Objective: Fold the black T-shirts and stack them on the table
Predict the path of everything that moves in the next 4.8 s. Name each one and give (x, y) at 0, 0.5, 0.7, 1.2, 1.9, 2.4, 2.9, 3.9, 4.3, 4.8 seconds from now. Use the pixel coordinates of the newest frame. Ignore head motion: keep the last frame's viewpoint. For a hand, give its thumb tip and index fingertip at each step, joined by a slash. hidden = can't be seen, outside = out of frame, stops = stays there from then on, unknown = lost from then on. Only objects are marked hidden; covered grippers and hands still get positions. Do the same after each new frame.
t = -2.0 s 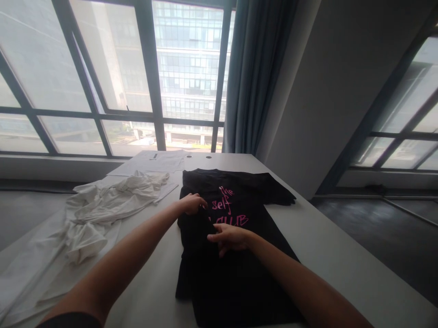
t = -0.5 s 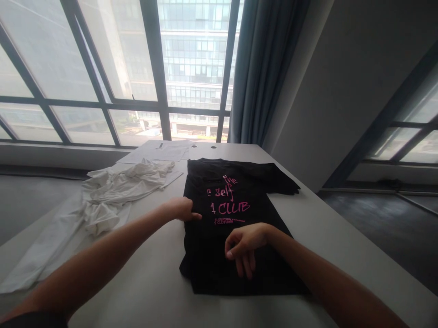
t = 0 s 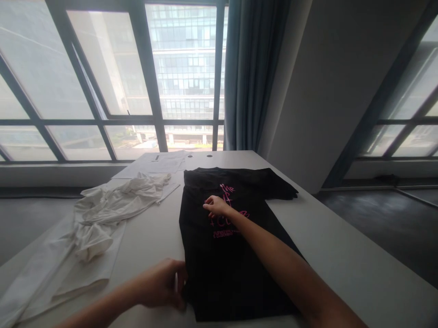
black T-shirt with pink lettering: (227, 224) (225, 224) (224, 223) (225, 223) (225, 223) (228, 223) (218, 221) (211, 224) stops
left hand: (184, 308)/(184, 287) (160, 325)/(155, 319) (192, 210)/(189, 216) (198, 201)/(193, 192) (199, 202)/(193, 191) (195, 195)/(193, 192) (194, 194)/(193, 192) (193, 195)/(192, 188) (194, 195)/(192, 191) (194, 196)/(192, 192)
right hand: (202, 206)/(205, 204) (197, 200)/(201, 193) (197, 195)/(201, 189) (215, 183)/(219, 181) (230, 174)/(230, 175) (261, 175)/(266, 175) (206, 163)/(210, 158) (192, 181)/(189, 176) (208, 176)/(209, 174) (210, 176)/(216, 172)

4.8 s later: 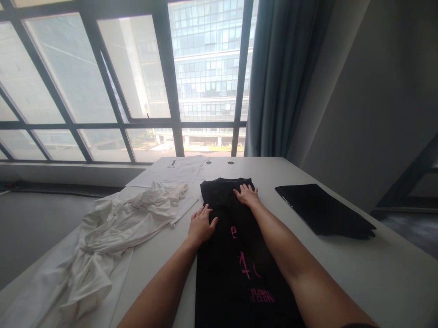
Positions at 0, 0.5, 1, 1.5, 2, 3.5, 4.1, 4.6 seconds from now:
black T-shirt with pink lettering: (236, 261) (239, 259) (240, 264) (239, 261) (238, 228) (241, 227) (244, 234) (241, 229)
left hand: (216, 218)/(213, 211) (215, 218)/(211, 211) (225, 227)/(225, 219) (233, 240)/(221, 223) (234, 211)/(226, 200) (239, 276)/(236, 252) (235, 289)/(237, 287) (245, 308)/(237, 282)
right hand: (234, 189)/(241, 185) (236, 218)/(235, 204) (254, 239)/(261, 240) (246, 252)/(247, 230) (240, 214)/(243, 204) (275, 241)/(276, 236) (271, 249)/(263, 237) (264, 255)/(268, 246)

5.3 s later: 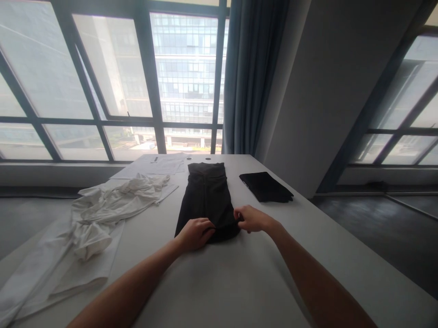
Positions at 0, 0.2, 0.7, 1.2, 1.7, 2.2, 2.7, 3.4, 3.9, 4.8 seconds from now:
black T-shirt with pink lettering: (207, 196) (207, 197) (208, 197) (209, 200) (211, 214) (210, 204) (210, 203) (209, 203) (209, 204) (209, 194)
left hand: (213, 230)/(215, 231) (215, 233)/(217, 234) (179, 237)/(187, 233) (188, 232)/(194, 232) (192, 254)/(198, 249) (190, 187)/(191, 181) (191, 191)/(191, 184) (198, 204)/(195, 197) (196, 206)/(195, 198) (189, 207)/(194, 207)
right hand: (241, 227)/(237, 224) (244, 233)/(240, 230) (246, 241)/(235, 232) (247, 233)/(245, 232) (247, 221)/(242, 219) (232, 182)/(230, 180) (225, 189)/(230, 183) (223, 199)/(228, 192) (222, 202)/(225, 195) (231, 221)/(227, 214)

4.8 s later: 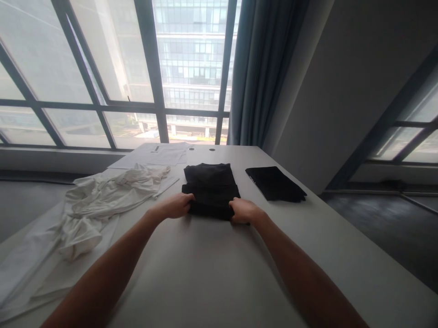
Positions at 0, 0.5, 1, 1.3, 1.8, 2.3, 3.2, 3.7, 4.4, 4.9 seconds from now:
black T-shirt with pink lettering: (211, 190) (212, 204) (210, 188) (210, 188) (209, 194) (207, 195) (213, 205) (260, 227) (309, 256) (328, 259)
left hand: (188, 205)/(194, 205) (184, 227)/(185, 226) (184, 168)/(186, 165) (185, 169)/(187, 166) (209, 191)/(205, 186) (194, 188)/(188, 184) (186, 194)/(182, 187) (187, 197)/(187, 196) (188, 199)/(189, 199) (188, 200)/(189, 200)
right hand: (234, 222)/(231, 213) (254, 222)/(245, 220) (237, 171)/(238, 166) (232, 171)/(235, 165) (209, 190)/(213, 183) (219, 186)/(227, 181) (232, 198)/(239, 186) (285, 226)/(293, 219) (292, 241)/(291, 218) (266, 224)/(263, 212)

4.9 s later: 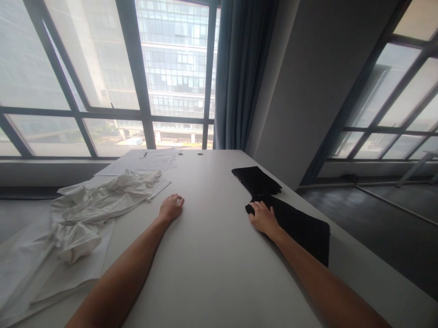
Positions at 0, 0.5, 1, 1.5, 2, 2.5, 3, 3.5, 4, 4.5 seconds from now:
black T-shirt with pink lettering: (294, 228) (304, 224) (299, 221) (293, 215) stops
white T-shirt: (98, 203) (98, 203) (98, 203) (98, 203) (105, 205) (150, 209) (190, 198) (187, 216) (188, 212) (187, 216)
left hand: (182, 200)/(182, 200) (183, 200)/(183, 200) (183, 201)/(183, 200) (162, 194)/(159, 189) (152, 186)/(154, 187) (202, 200)/(203, 198) (169, 203)/(168, 198) (185, 194)/(182, 195) (167, 193)/(173, 191) (189, 203)/(186, 203)
right hand: (251, 214)/(249, 204) (265, 197)/(264, 193) (245, 200)/(249, 192) (211, 193)/(212, 189) (213, 194)/(212, 190) (212, 194)/(209, 193) (244, 186)/(242, 182) (216, 193)/(217, 188) (227, 183)/(227, 180) (221, 184)/(221, 180)

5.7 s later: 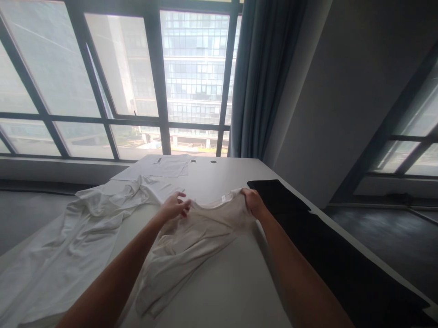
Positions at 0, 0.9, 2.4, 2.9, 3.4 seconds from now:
white T-shirt: (195, 237) (205, 258) (211, 196) (220, 162) (213, 232)
left hand: (193, 200)/(187, 200) (209, 239)/(205, 240) (176, 174)/(173, 162) (152, 130)/(127, 81) (188, 173)/(183, 162)
right hand: (241, 189)/(242, 197) (208, 237)/(200, 234) (248, 175)/(254, 175) (298, 133)/(311, 127) (232, 177)/(238, 168)

